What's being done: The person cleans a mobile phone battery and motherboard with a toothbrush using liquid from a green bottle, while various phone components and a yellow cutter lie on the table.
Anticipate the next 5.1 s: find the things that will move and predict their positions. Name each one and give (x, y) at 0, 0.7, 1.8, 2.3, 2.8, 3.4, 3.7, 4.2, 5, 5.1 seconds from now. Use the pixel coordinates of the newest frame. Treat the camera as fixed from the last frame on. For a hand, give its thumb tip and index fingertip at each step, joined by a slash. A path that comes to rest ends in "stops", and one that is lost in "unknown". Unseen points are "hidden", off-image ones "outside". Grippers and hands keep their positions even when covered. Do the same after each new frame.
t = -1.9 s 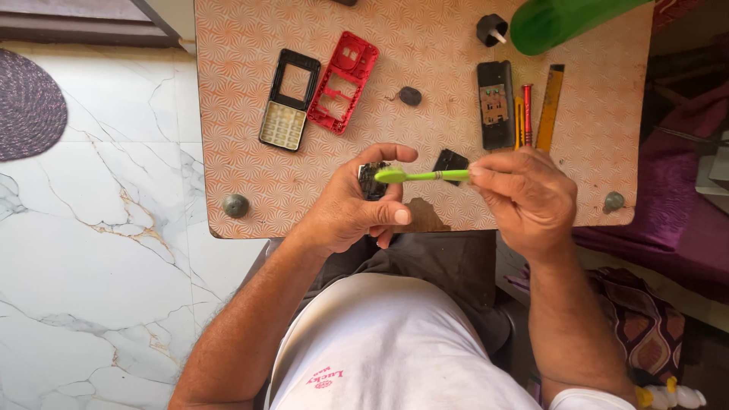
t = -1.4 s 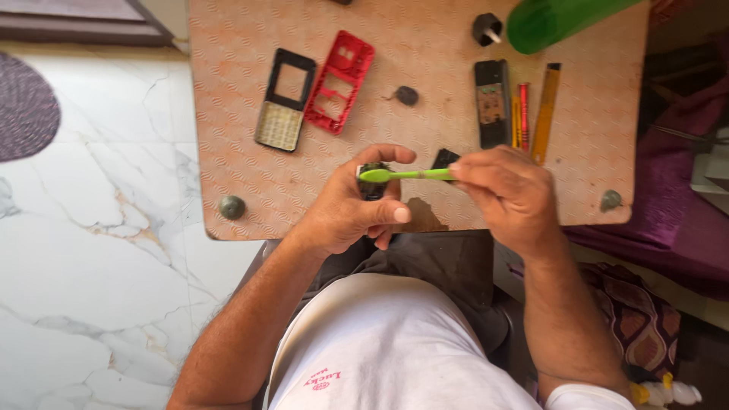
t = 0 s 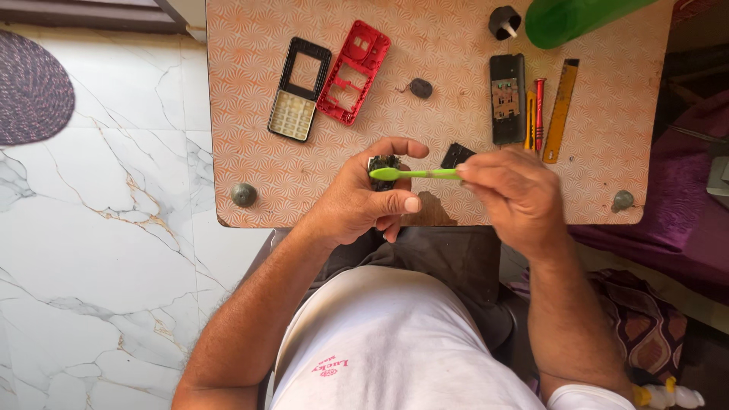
green toothbrush: (432, 173) (446, 171) (449, 179) (429, 196) (425, 189) (445, 173) (440, 182) (448, 179) (462, 172) (450, 182)
phone motherboard with screen: (383, 175) (382, 176) (387, 185) (386, 184) (379, 182) (379, 181) (381, 180) (381, 181) (387, 194) (390, 193)
left hand: (418, 203)/(423, 152) (417, 208)/(423, 153) (364, 147)/(428, 156) (366, 145)/(425, 154) (351, 136)/(423, 152) (348, 136)/(420, 153) (347, 132)/(422, 155) (348, 134)/(425, 158) (369, 146)/(435, 180) (371, 147)/(436, 181)
right hand: (464, 181)/(468, 174) (482, 177)/(485, 172) (496, 178)/(481, 178) (483, 184)/(470, 188) (472, 192)/(469, 186) (472, 187)/(467, 183) (477, 192)/(466, 188) (488, 179)/(480, 178) (500, 165)/(489, 169) (494, 172)/(487, 173)

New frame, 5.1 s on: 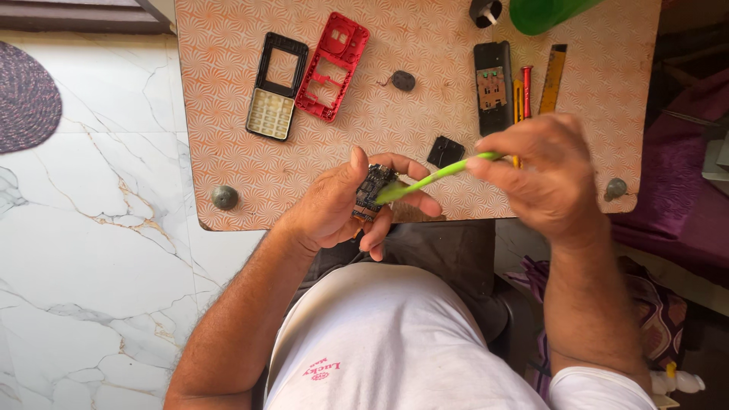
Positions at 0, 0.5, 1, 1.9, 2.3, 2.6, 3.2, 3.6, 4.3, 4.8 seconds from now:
green toothbrush: (435, 177) (437, 173) (449, 162) (424, 178) (425, 173) (418, 175) (422, 169) (416, 176) stops
right hand: (481, 165)/(472, 166) (477, 164)/(470, 167) (485, 149)/(472, 156) (469, 169)/(456, 170) (469, 164)/(453, 165) (469, 162)/(451, 165) (472, 160)/(454, 161) (469, 166)/(454, 166) (472, 163)/(453, 166) (477, 163)/(454, 162)

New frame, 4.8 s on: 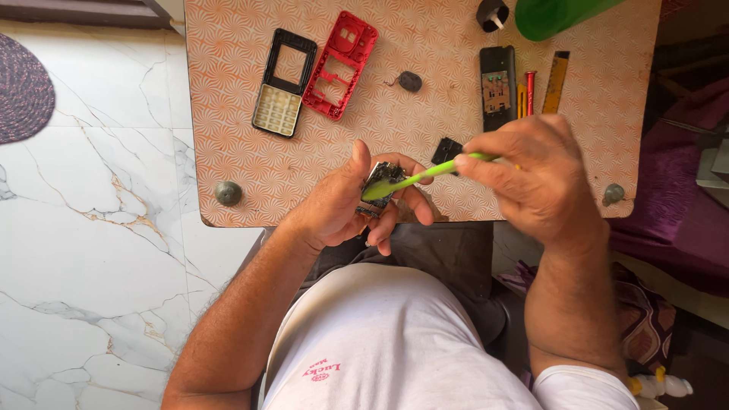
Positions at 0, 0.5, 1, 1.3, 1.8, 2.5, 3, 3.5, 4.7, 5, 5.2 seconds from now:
green toothbrush: (424, 175) (428, 172) (430, 173) (424, 176) (430, 173) (429, 174) (427, 175) (428, 173) (434, 156) (439, 148) (445, 151)
right hand: (485, 163)/(463, 162) (477, 163)/(463, 163) (477, 165)/(462, 164) (474, 167)/(461, 165) (479, 166)/(464, 165) (477, 167)/(464, 166) (475, 166)/(463, 165) (479, 162)/(463, 164) (494, 139)/(475, 145) (495, 136)/(478, 143) (505, 141)/(487, 144)

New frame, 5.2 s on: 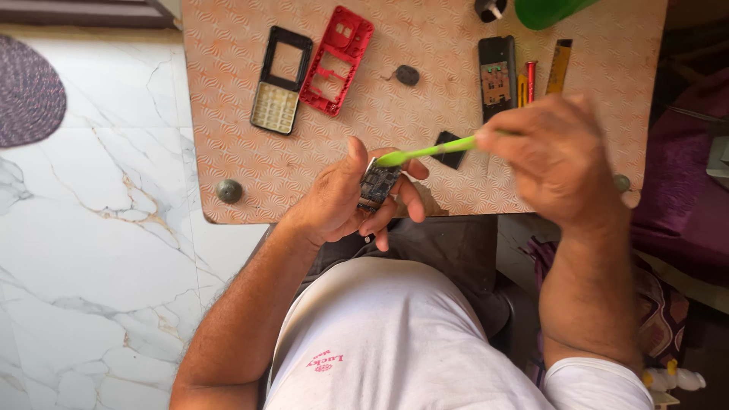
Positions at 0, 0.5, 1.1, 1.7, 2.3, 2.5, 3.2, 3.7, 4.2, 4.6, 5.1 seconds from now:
green toothbrush: (441, 148) (454, 148) (443, 162) (447, 160) (434, 167) (447, 160) (447, 157) (430, 166) (432, 165) (445, 157) (442, 154)
phone motherboard with screen: (379, 183) (385, 188) (375, 185) (376, 184) (373, 185) (377, 183) (375, 183) (371, 184) (373, 183) (374, 180) (363, 179)
left hand: (351, 136)/(420, 174) (381, 163)/(423, 171) (407, 185)/(422, 161) (405, 185)/(421, 167) (405, 186)/(421, 167) (405, 188)/(421, 168) (404, 186)/(420, 167) (403, 186)/(418, 164) (404, 186)/(418, 164) (404, 185)/(419, 167) (329, 139)/(407, 145)
right hand: (503, 136)/(483, 140) (503, 141)/(492, 140) (496, 152)/(484, 153) (498, 154)/(481, 156) (496, 158)/(475, 159) (494, 157)/(477, 158) (497, 157)/(484, 156) (483, 165)/(469, 164) (479, 168)/(472, 163) (486, 161)/(478, 161) (489, 160)/(478, 158)

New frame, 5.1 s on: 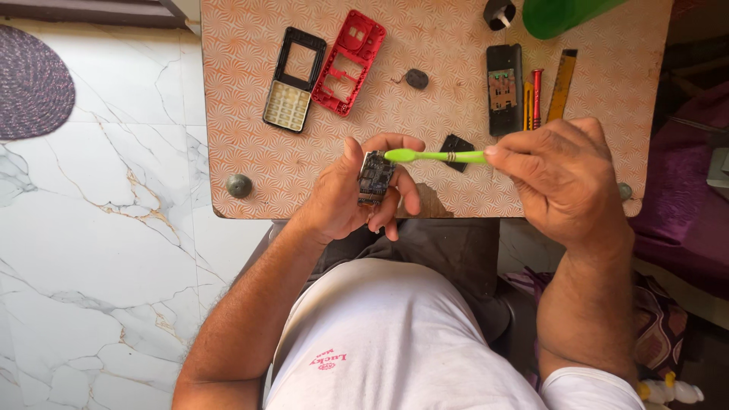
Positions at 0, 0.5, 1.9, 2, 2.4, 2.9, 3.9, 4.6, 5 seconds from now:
green toothbrush: (452, 156) (454, 158) (410, 187) (407, 185) (430, 177) (424, 169) (404, 139) (400, 172) (411, 182)
phone motherboard with screen: (375, 178) (372, 177) (366, 160) (363, 162) (366, 157) (371, 158) (388, 173) (383, 175) (383, 171)
left hand: (344, 137)/(418, 147) (332, 132)/(418, 150) (343, 123)/(398, 140) (344, 123)/(400, 140) (340, 121)/(396, 136) (345, 120)/(404, 133) (347, 131)/(424, 132) (339, 126)/(419, 136) (329, 119)/(415, 133)
right hand: (497, 163)/(487, 161) (496, 161)/(485, 164) (460, 191)/(447, 187) (461, 190)/(448, 187) (472, 185)/(458, 180) (467, 175)/(455, 169) (411, 167)/(414, 158) (411, 188)/(413, 171) (413, 178)/(424, 180)

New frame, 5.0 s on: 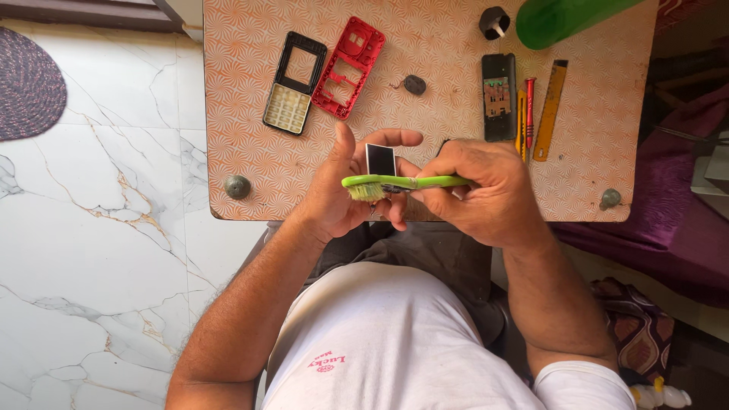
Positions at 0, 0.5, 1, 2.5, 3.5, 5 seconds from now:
green toothbrush: (412, 183) (460, 150) (397, 194) (413, 131) (398, 233) (435, 178)
phone motherboard with screen: (384, 173) (414, 152) (395, 146) (392, 180) (384, 192) (382, 197)
left hand: (331, 122)/(415, 137) (334, 121)/(417, 136) (333, 116)/(412, 143) (355, 142)/(420, 134) (337, 126)/(416, 131) (341, 133)/(410, 122)
right hand: (415, 180)/(425, 182) (454, 155)/(469, 155) (421, 164)/(429, 160) (409, 169)/(418, 143) (416, 229)/(418, 200) (455, 189)/(452, 180)

